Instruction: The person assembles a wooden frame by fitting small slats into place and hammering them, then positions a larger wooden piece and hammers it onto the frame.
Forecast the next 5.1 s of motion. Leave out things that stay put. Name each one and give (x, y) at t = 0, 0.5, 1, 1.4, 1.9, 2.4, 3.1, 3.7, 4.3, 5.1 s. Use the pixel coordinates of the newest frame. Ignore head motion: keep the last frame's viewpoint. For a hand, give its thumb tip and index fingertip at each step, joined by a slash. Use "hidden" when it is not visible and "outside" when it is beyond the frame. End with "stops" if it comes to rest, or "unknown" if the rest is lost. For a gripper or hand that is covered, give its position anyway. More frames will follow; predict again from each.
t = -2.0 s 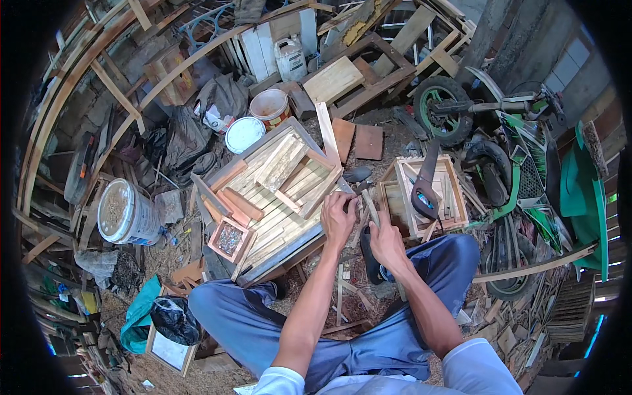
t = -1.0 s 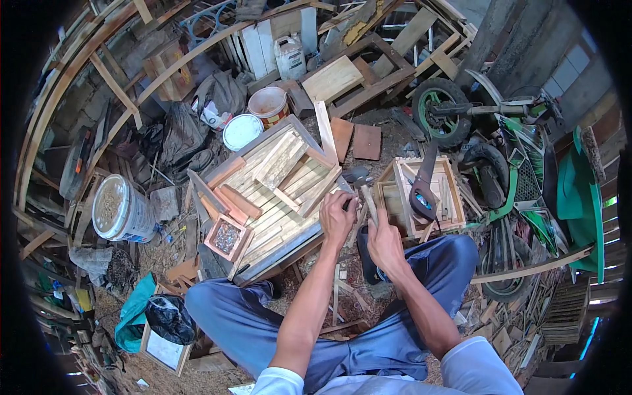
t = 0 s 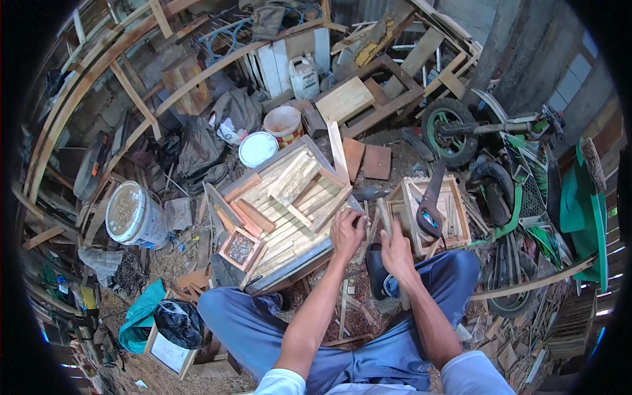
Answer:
hammer with wooden handle: (386, 222) (382, 217) (350, 223) (340, 227) (358, 223) (366, 243) (357, 241) stops
small wooden frame with pale slats: (310, 191) (309, 186) (315, 191) (316, 199) (312, 215) stops
left hand: (364, 216)/(362, 214) (335, 207)/(337, 200) (314, 165)/(314, 164) (291, 176)/(291, 172) (323, 222)/(323, 219) (331, 221)/(330, 218) stops
right hand: (383, 230)/(389, 225) (379, 222)/(383, 216) (327, 230)/(342, 212) (318, 232)/(339, 215) (342, 221)/(354, 212) (361, 244)/(366, 243) (354, 245)/(359, 244) stops

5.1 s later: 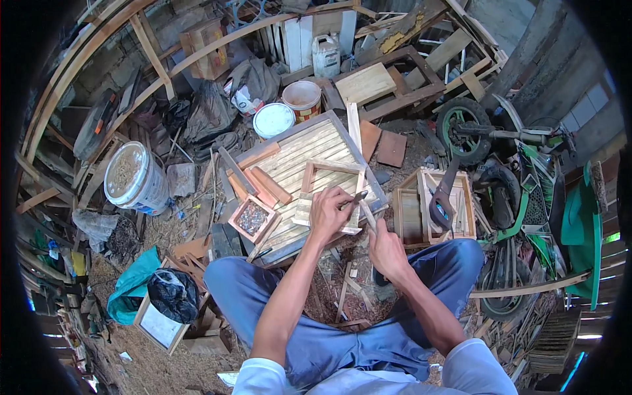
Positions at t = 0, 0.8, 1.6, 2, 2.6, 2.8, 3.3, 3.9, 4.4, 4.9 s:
hammer with wooden handle: (371, 219) (377, 211) (389, 214) (388, 213) (400, 206) (404, 207) (403, 208) (412, 206) (410, 205) (407, 210)
small wooden frame with pale slats: (331, 192) (331, 192) (358, 178) (358, 179) stops
left hand: (354, 201)/(351, 198) (337, 189)/(337, 183) (367, 181)/(366, 178) (370, 186)/(369, 181) (376, 200)/(375, 196) (375, 201)/(374, 199) (378, 208)/(378, 204) (378, 208)/(376, 195) (378, 208)/(374, 194) (374, 201)/(372, 195)
right hand: (371, 229)/(379, 227) (356, 218)/(371, 215) (367, 213)/(378, 214) (367, 213)/(380, 215) (380, 204)/(391, 202) (383, 204)/(395, 203) (381, 207)/(394, 204) (392, 202)/(402, 199) (388, 203)/(402, 200) (388, 207)/(400, 207)

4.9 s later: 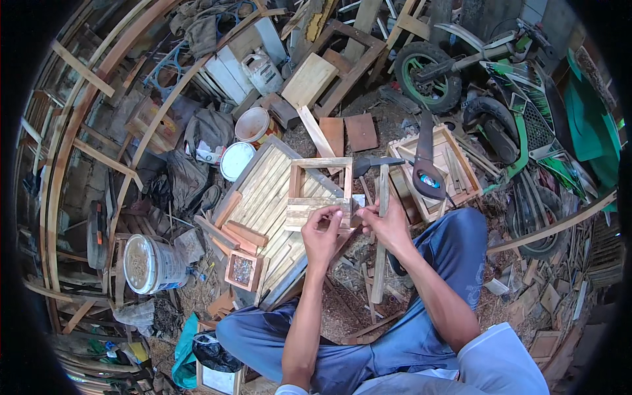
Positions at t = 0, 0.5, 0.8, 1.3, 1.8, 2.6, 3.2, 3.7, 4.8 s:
hammer with wooden handle: (383, 202) (380, 204) (380, 200) (382, 200) (382, 199) (392, 201) (388, 201) (367, 217) (367, 211)
left hand: (340, 211)/(338, 204) (337, 199)/(335, 193) (340, 205)/(319, 192) (343, 209)/(314, 195) (343, 205)/(341, 199) (337, 200)/(337, 197) (341, 200)/(340, 197) stops
right hand: (360, 209)/(373, 203) (356, 207)/(369, 202) (352, 207)/(367, 196) (352, 210)/(368, 198) (356, 206)/(369, 195) (370, 200)/(382, 193) (366, 204)/(377, 196) (365, 225)/(372, 221) (368, 223)/(378, 218)

